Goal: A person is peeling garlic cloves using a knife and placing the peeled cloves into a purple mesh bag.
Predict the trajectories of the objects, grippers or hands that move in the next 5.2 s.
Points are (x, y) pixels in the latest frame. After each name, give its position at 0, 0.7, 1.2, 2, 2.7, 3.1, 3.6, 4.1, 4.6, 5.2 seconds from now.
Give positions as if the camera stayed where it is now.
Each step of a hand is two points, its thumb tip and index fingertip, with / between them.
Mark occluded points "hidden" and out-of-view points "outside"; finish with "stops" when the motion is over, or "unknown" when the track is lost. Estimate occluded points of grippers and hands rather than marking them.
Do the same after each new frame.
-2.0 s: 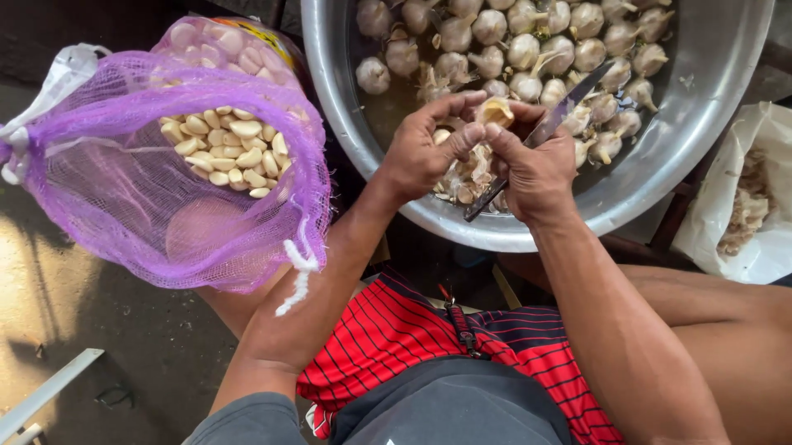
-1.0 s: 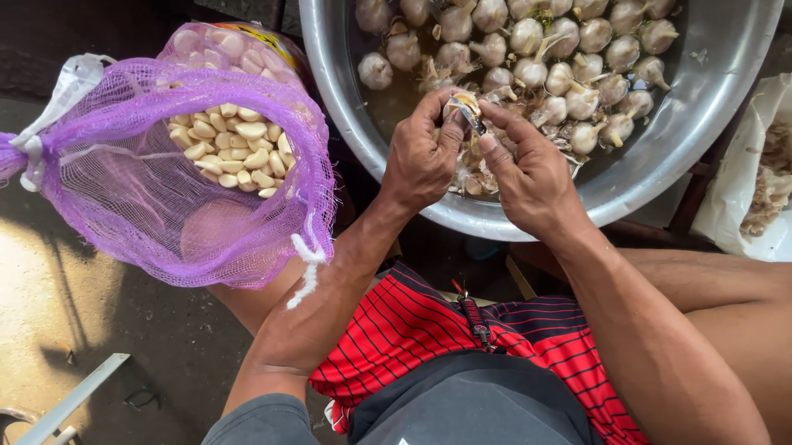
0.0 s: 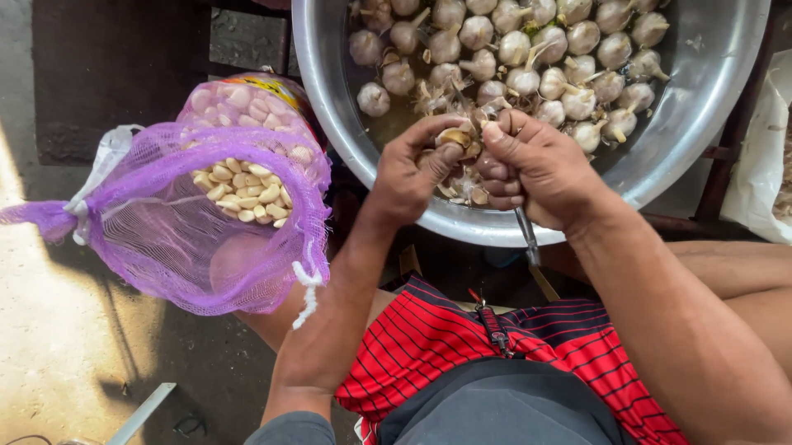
small kitchen knife: (517, 208) (511, 155) (515, 153) (531, 155) (528, 152) (527, 158) (523, 156) stops
partly peeled garlic bulb: (455, 140) (452, 153) (441, 143) (474, 131) (422, 144) (427, 147) (433, 150) (439, 153) (442, 142) (431, 143)
left hand: (460, 145)/(463, 118) (473, 167)/(466, 133) (459, 150)/(449, 122) (475, 147)/(473, 148) (445, 134)/(440, 133) (461, 142)/(458, 144) (459, 142)/(458, 144) (464, 148)/(451, 146) (449, 132)/(449, 138) (453, 127)/(456, 141)
right hand: (487, 126)/(493, 139) (496, 121)/(506, 136) (471, 155)/(474, 150) (493, 143)/(494, 128) (486, 148)/(488, 131) (488, 150)/(488, 137) (484, 147)/(484, 137) (485, 138)/(496, 130) (480, 146)/(484, 140) (488, 139)/(482, 129)

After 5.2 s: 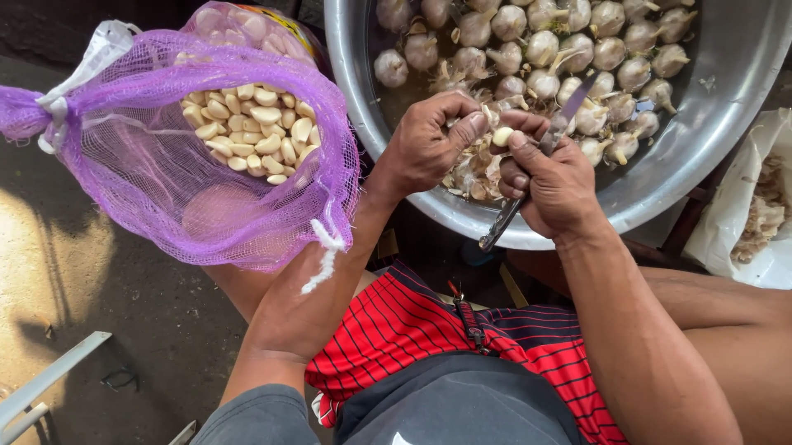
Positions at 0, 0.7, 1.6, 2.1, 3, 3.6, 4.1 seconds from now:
small kitchen knife: (540, 158) outside (596, 47) outside (542, 143) (548, 153) (551, 150)
partly peeled garlic bulb: (455, 126) (431, 74) (445, 100) hidden hidden hidden hidden
garlic clove: hidden hidden hidden hidden (501, 114) (506, 132) (497, 143)
left hand: (483, 114)/(482, 129) (441, 66)/(451, 44) (470, 83)/(464, 90) (458, 133)/(461, 113) (495, 111)/(500, 99) (501, 139)/(500, 122) (488, 136)/(481, 136)
right hand: (512, 134)/(507, 122) outside (534, 36)/(536, 25) outside (490, 133)/(504, 115) (498, 146)/(510, 122) (495, 150)/(505, 127)

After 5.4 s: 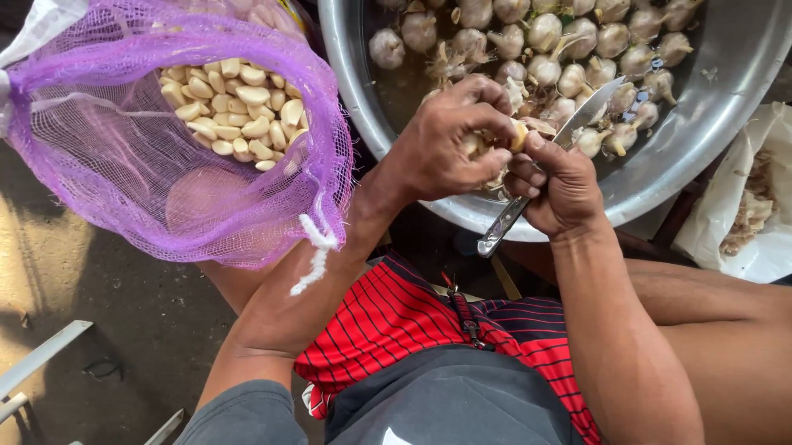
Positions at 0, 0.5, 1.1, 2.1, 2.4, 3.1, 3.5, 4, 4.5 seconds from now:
small kitchen knife: (553, 155) (552, 155) (559, 153) (554, 152) (558, 150) (560, 147) (576, 143) (611, 91) (544, 33)
garlic clove: (517, 135) (516, 131) (521, 125) (513, 126) (504, 128) (505, 132) (528, 129) (549, 71) hidden
left hand: (500, 150)/(511, 138) (501, 135)/(494, 137) (504, 138)/(506, 124) (507, 138)/(508, 106) (498, 122)/(486, 122) (494, 129)/(493, 136) (474, 110)/(484, 116) (454, 114)/(459, 110) (461, 79)/(461, 56)
right hand: (527, 140)/(522, 133) (516, 138)/(528, 133) (527, 135)/(536, 130) (511, 139)/(528, 129) (509, 139)/(519, 129) (516, 137)/(518, 123) (541, 133)/(536, 103) (569, 65)/(565, 63) outside

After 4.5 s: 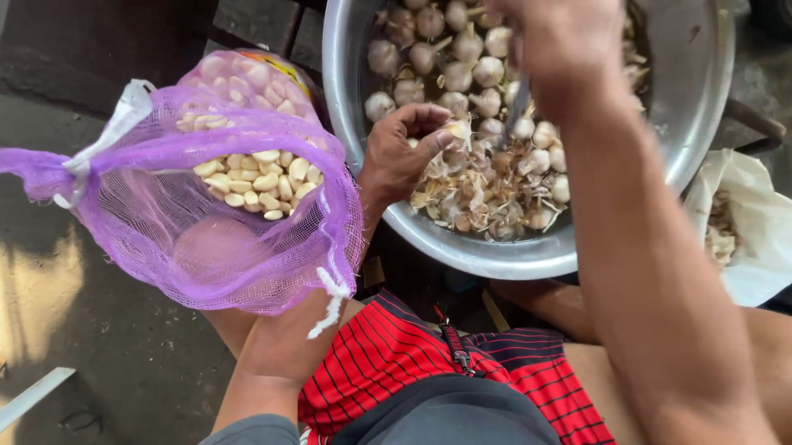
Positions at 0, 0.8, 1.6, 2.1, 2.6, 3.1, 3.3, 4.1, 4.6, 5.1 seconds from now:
small kitchen knife: (520, 101) (532, 177) (519, 179) (536, 179) (518, 187) (525, 186) (526, 190) (528, 192) (529, 197) (524, 193)
garlic clove: (455, 131) (487, 169) (477, 178) (491, 169) (478, 184) (490, 163) (489, 165) (491, 164) (493, 163) (481, 177)
left hand: (451, 135)/(450, 116) (478, 177)/(485, 169) (465, 157)/(463, 155) (487, 174)/(482, 168) (472, 158)/(462, 162) (478, 175)/(476, 173) (472, 172)/(463, 182) (470, 171)/(476, 163) (474, 172)/(468, 177) (447, 150)/(450, 154)
right hand: (510, 53)/(510, 60) (493, 167)/(492, 164) (482, 175)/(479, 161) (499, 168)/(503, 158) (483, 183)/(487, 168) (493, 169)/(497, 158) (493, 168)/(498, 162) (495, 166)/(505, 156) (493, 169)/(506, 165) (489, 181)/(500, 161)

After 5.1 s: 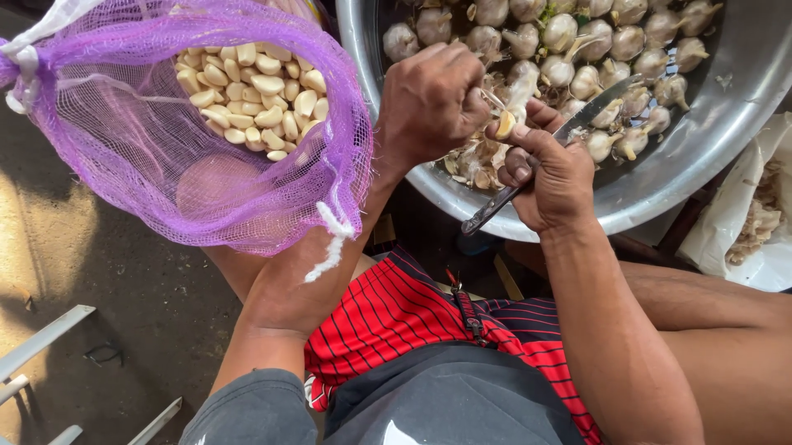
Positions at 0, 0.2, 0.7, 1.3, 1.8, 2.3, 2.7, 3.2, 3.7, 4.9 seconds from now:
small kitchen knife: (552, 146) (552, 143) (550, 146) (559, 148) (557, 140) (558, 135) (567, 133) (585, 121) outside (564, 131)
garlic clove: (505, 125) (510, 115) (507, 116) (511, 119) (508, 122) (511, 118) (521, 115) (550, 87) hidden hidden
garlic bulb: hidden hidden hidden hidden hidden hidden hidden hidden (437, 77) (513, 114)
left hand: (468, 90)/(472, 95) (502, 119)/(502, 110) (492, 126)/(480, 122) (488, 125)/(481, 126) (476, 116)/(476, 113) (506, 120)/(505, 108) (491, 98)/(494, 103) (458, 93)/(446, 96) (430, 31)/(449, 36) (508, 134)/(523, 86)
right hand: (514, 130)/(527, 108) (516, 128)/(533, 113) (508, 126)/(527, 121) (516, 126)/(530, 119) (509, 127)/(526, 104) (514, 124)/(522, 110) (535, 111)/(528, 106) (565, 76)/(567, 79) outside (509, 135)/(525, 98)

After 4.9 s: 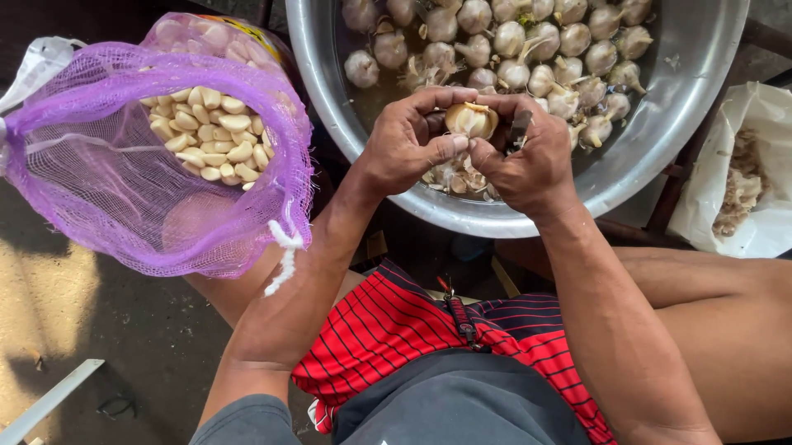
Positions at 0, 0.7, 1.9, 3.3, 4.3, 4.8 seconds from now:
small kitchen knife: (521, 131) (498, 132) (531, 136) (518, 138) (526, 136) (520, 138)
garlic bulb: (470, 121) (467, 125) (429, 139) (429, 138) (470, 135) (466, 125)
left hand: (467, 140)/(474, 95) (453, 113)/(468, 105) (439, 108)/(458, 94) (475, 137)/(470, 112) (459, 125)/(456, 128) (450, 121)/(454, 122)
right hand: (471, 141)/(480, 105) (465, 134)/(464, 119) (482, 128)/(488, 104) (483, 122)/(474, 116) (478, 135)/(476, 119) (478, 135)/(477, 117)

